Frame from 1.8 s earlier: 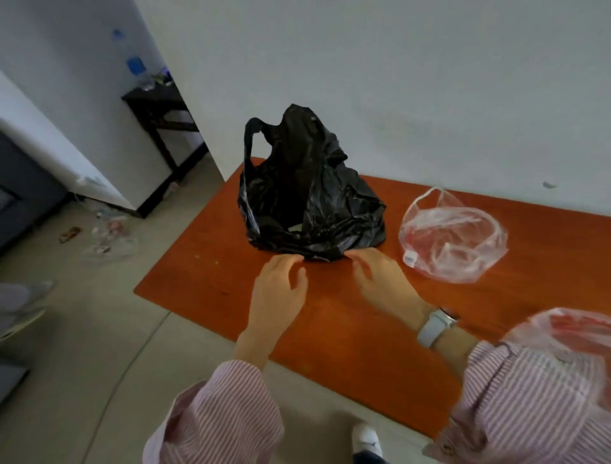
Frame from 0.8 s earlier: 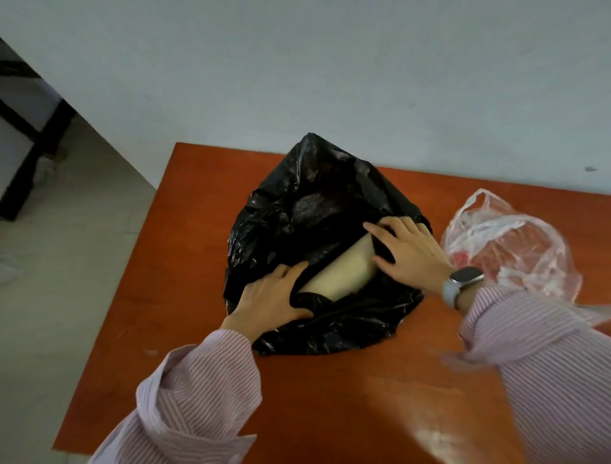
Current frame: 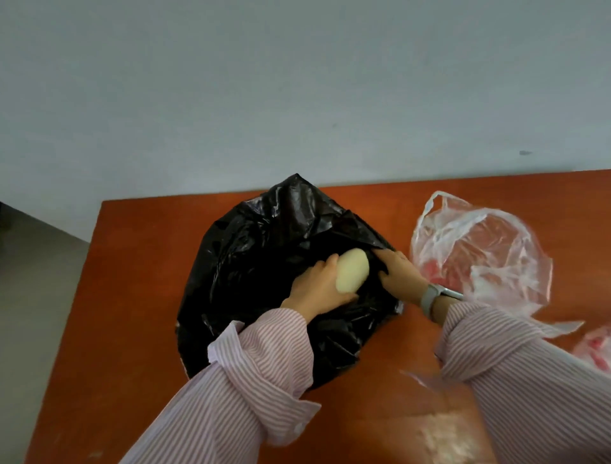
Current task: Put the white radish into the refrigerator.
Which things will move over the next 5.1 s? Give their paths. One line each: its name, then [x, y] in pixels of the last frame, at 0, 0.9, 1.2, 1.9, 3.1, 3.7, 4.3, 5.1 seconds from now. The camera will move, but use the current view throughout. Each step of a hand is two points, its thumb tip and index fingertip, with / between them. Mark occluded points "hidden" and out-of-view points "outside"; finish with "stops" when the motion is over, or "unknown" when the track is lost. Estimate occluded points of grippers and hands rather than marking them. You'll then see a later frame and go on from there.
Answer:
white radish: [346, 275] [343, 219] [407, 141] hidden hidden hidden hidden hidden
black plastic bag: [286, 277] [341, 307] [341, 307] [341, 307] hidden hidden hidden hidden
left hand: [356, 293]/[335, 254] [388, 223]/[328, 155] [498, 44]/outside unknown
right hand: [381, 270]/[368, 250] [369, 265]/[368, 206] [402, 274]/[445, 176] unknown

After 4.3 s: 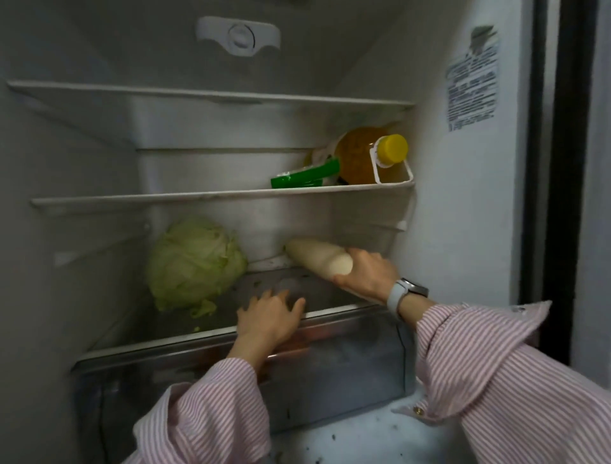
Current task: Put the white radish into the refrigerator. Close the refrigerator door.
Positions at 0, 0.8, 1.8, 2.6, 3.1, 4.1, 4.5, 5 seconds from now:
white radish: [323, 258] [316, 269] [302, 259] stops
fridge door with blue energy label: [594, 210] [594, 210] [594, 210] [563, 261] [453, 248] [534, 189] stops
left hand: [303, 298]/[289, 288] [289, 297]/[279, 289] unknown

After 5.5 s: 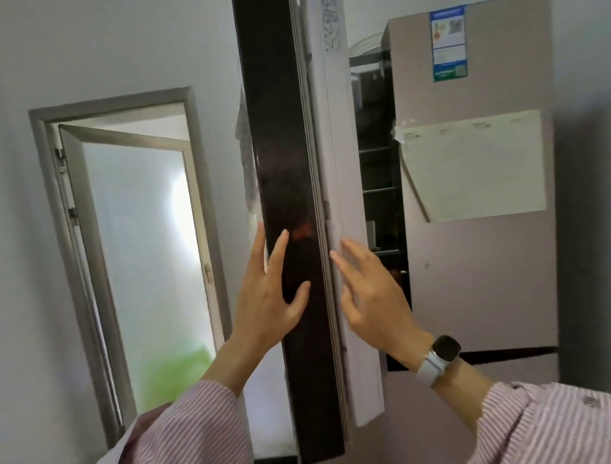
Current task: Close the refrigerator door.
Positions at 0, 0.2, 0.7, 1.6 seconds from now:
fridge door with torn white paper: [305, 210] [324, 210] [328, 193] [324, 200]
left hand: [315, 281]/[288, 228] [354, 278]/[335, 222] [399, 248]/[392, 216] [389, 258]/[373, 217]
right hand: [343, 281]/[334, 247] [376, 271]/[386, 230] [424, 274]/[415, 250] [404, 319]/[404, 255]

